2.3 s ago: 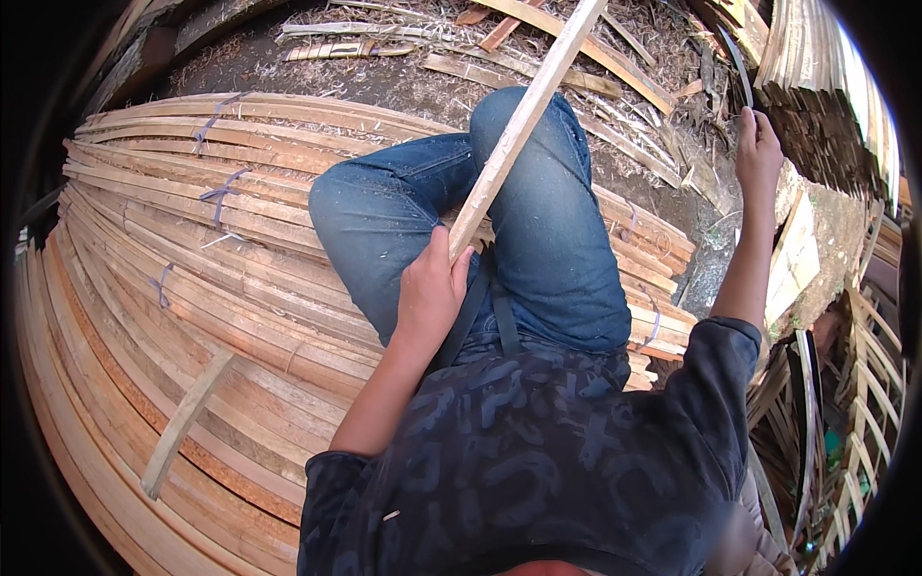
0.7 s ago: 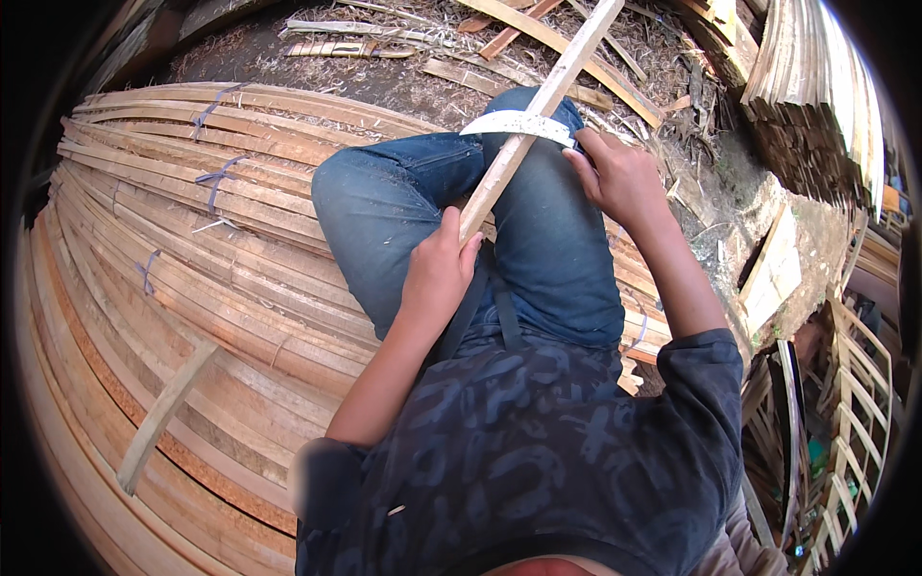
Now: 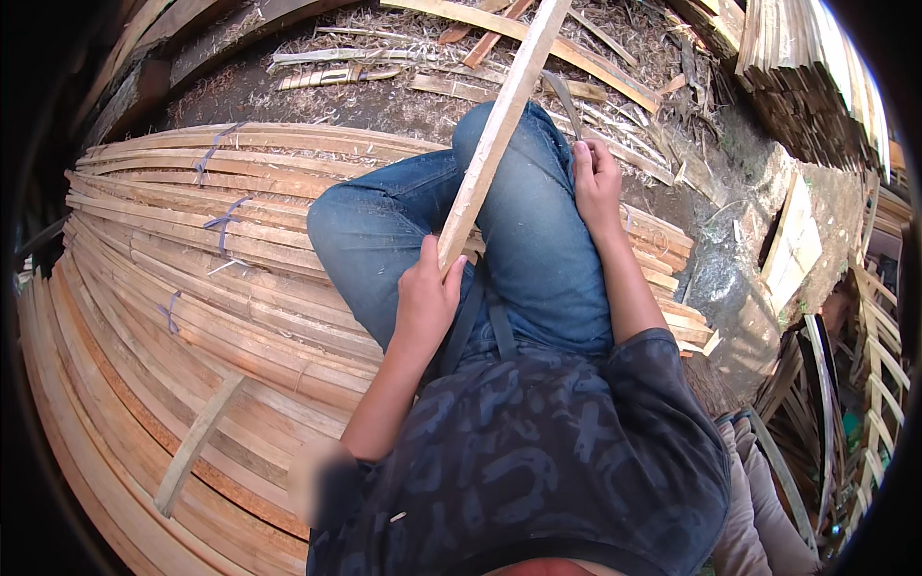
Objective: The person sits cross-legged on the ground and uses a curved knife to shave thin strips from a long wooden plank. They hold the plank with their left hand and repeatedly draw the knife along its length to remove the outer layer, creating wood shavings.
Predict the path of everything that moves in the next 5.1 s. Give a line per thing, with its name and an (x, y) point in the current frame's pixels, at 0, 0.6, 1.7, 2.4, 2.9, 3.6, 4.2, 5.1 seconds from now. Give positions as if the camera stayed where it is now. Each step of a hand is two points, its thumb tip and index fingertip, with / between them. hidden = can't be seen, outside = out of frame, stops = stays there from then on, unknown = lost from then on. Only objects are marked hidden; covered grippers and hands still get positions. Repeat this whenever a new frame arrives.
long pale wooden plank: (474, 189) (468, 182) (466, 183) (468, 195) (483, 197) (495, 193) (492, 193) (489, 200)
curved knife: (566, 101) (526, 91) (524, 87) (591, 116) (542, 102) (605, 95) (569, 100) (552, 125)
left hand: (461, 256)/(442, 248) (459, 254)/(457, 269) (461, 259)/(456, 273) (456, 274)/(448, 282) (460, 277)/(446, 276) (475, 283)/(450, 270) (484, 277)/(452, 264) (491, 283)/(464, 277)
right hand: (579, 142)/(575, 152) (545, 133)/(552, 129) (559, 115)/(571, 111) (577, 145)/(586, 171) (571, 118)/(587, 117) (609, 113)/(625, 127) (613, 111)/(619, 107) (598, 138)/(609, 141)

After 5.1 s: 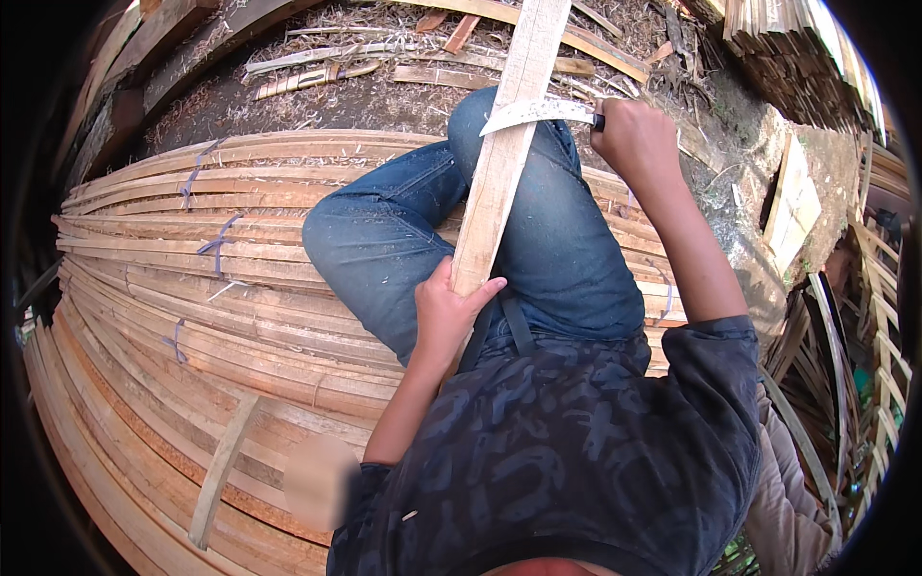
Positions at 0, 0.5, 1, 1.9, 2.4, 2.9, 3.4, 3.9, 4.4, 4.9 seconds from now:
curved knife: (550, 109) (576, 66) (581, 49) (572, 5) (511, 76) (618, 68) (580, 65) (538, 115) (599, 103) (684, 51)
left hand: (502, 279)/(473, 275) (496, 273)/(473, 261) (499, 271)/(475, 259) (500, 273)/(474, 263) (493, 271)/(473, 252) (497, 269)/(478, 254) (491, 273)/(481, 256) (459, 258)/(478, 260) stops
right hand: (600, 120)/(611, 121) (612, 78)/(620, 70) (621, 69)/(632, 67) (615, 40)/(626, 39) (569, 79)/(582, 81) (623, 95)/(635, 105) (580, 115)/(576, 117) (577, 136)/(580, 115) (625, 141)/(634, 135) (696, 81)/(706, 94)

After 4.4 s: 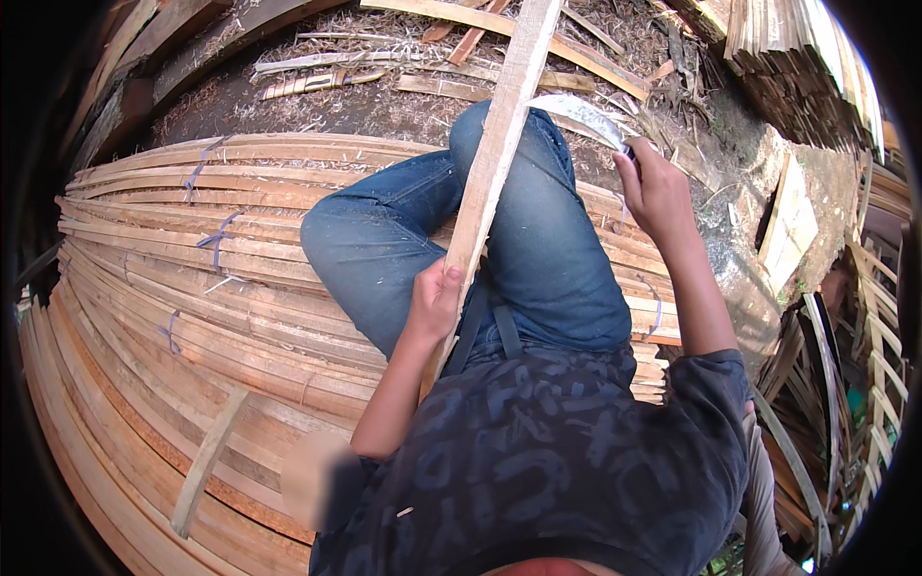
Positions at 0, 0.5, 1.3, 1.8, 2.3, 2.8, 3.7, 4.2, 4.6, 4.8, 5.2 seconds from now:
long pale wooden plank: (480, 194) (475, 205) (454, 206) (470, 204) (476, 204) (480, 200) stops
curved knife: (594, 117) (682, 67) (578, 104) (529, 121) (541, 110) (545, 103) (603, 89) (683, 54) (527, 145) (534, 129) (537, 123)
left hand: (458, 263)/(472, 265) (456, 265)/(469, 263) (432, 261)/(448, 278) (453, 269)/(462, 282) (461, 268)/(471, 270) (465, 263)/(473, 267) (464, 262)/(474, 263) (464, 263)/(473, 265) (467, 262)/(472, 270) stops
right hand: (617, 154)/(627, 149) (692, 98)/(703, 110) (596, 149)/(604, 146) (565, 145)/(582, 136) (572, 138)/(590, 131) (568, 135)/(592, 135) (614, 140)/(627, 132) (701, 89)/(710, 79) (573, 173)/(584, 162) (573, 153)/(589, 142) (571, 156)/(587, 148)

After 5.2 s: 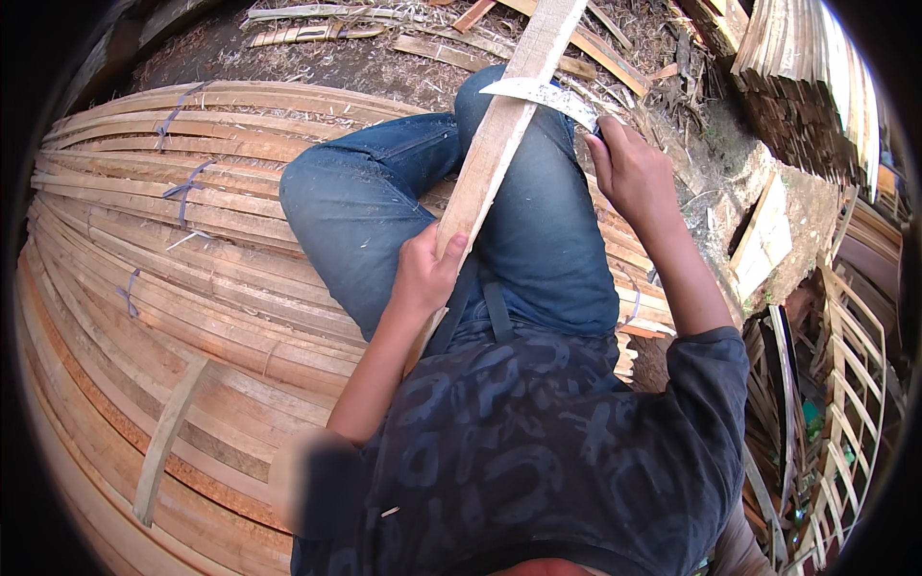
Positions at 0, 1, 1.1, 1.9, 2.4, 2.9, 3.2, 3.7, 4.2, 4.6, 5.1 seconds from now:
long pale wooden plank: (484, 166) (488, 172) (491, 176) (488, 192) (486, 193) (486, 192) (488, 186) (487, 190) (489, 189) (489, 191) (499, 189)
curved knife: (555, 96) (644, 101) (644, 114) (547, 102) (579, 82) (583, 76) (524, 117) (659, 79) (710, 57) (591, 83) (614, 70)
left hand: (465, 229)/(459, 233) (479, 249)/(459, 233) (469, 263)/(453, 242) (452, 285)/(438, 276) (449, 287)/(438, 280) (450, 285)/(436, 274) (450, 285)/(440, 274) (449, 285)/(436, 273) (452, 284)/(436, 276) (448, 288)/(434, 275) (456, 283)/(442, 271)
right hand: (586, 136)/(602, 131) (654, 141)/(656, 146) (644, 155)/(636, 168) (581, 151)/(588, 142) (606, 116)/(617, 107) (605, 116)/(618, 111) (563, 150)/(580, 145) (659, 125)/(660, 127) (713, 88)/(711, 99) (619, 133)/(626, 133) (640, 101)/(657, 99)

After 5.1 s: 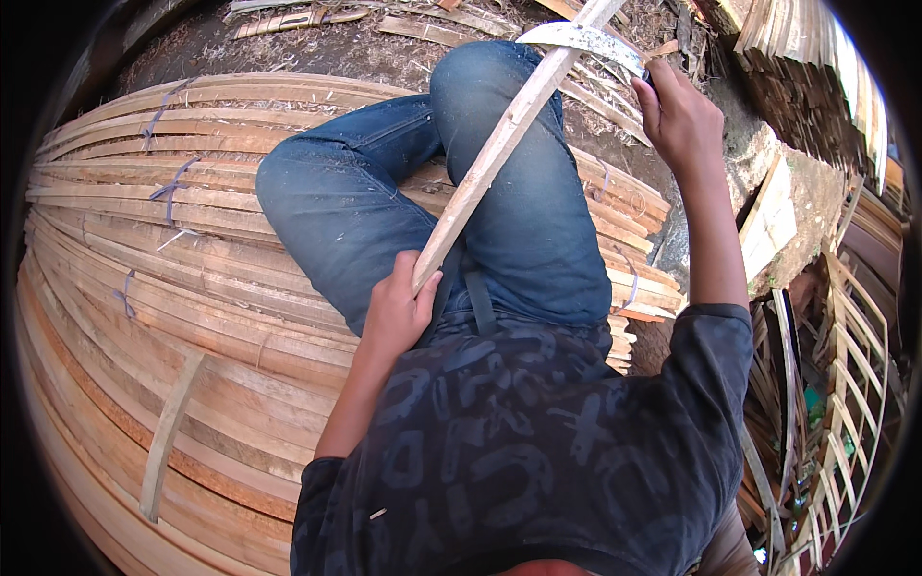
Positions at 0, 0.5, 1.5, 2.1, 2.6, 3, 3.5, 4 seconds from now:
long pale wooden plank: (480, 173) (479, 171) (465, 180) (438, 158) (459, 183) (466, 170) (474, 165) (473, 166)
curved knife: (601, 43) (770, 54) (608, 69) (585, 106) (605, 144) (582, 116) (525, 150) (760, 81)
left hand: (437, 272)/(422, 260) (436, 269)/(421, 257) (431, 272)/(418, 259) (426, 268)/(395, 240) (425, 282)/(389, 245) (442, 269)/(402, 219) (440, 269)/(415, 227) (439, 271)/(414, 231)
right hand: (631, 76)/(650, 74) (765, 85)/(769, 104) (591, 95)/(601, 123) (527, 123)/(542, 140) (542, 184)/(556, 205) (562, 181)/(556, 175) (568, 198)/(584, 186) (749, 127)/(758, 135)

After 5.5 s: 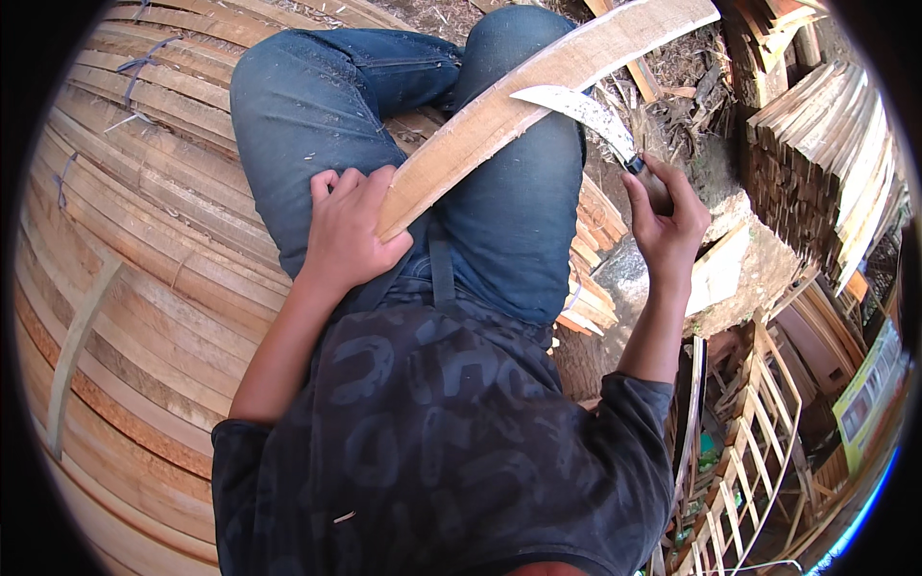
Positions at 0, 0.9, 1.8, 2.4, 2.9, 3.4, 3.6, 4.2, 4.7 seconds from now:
long pale wooden plank: (470, 137) (473, 127) (468, 123) (473, 120) (459, 134) (432, 172) (432, 171) (419, 136) (420, 132)
curved knife: (594, 115) (609, 85) (712, 64) (783, 130) (650, 100) (572, 129) (568, 121) (468, 169) (580, 107)
left hand: (396, 225)/(393, 173) (392, 224)/(391, 173) (388, 226)/(389, 172) (385, 224)/(388, 171) (395, 225)/(389, 175) (329, 288)/(294, 257) (334, 303)/(297, 271) (329, 280)/(304, 281) (345, 258)/(322, 260)
right hand: (630, 173)/(649, 162) (643, 142)/(658, 130) (720, 111)/(729, 106) (765, 150)/(757, 155) (626, 139)/(611, 142) (566, 179)/(581, 172) (565, 174)/(582, 167) (509, 220)/(536, 210) (600, 173)/(621, 179)

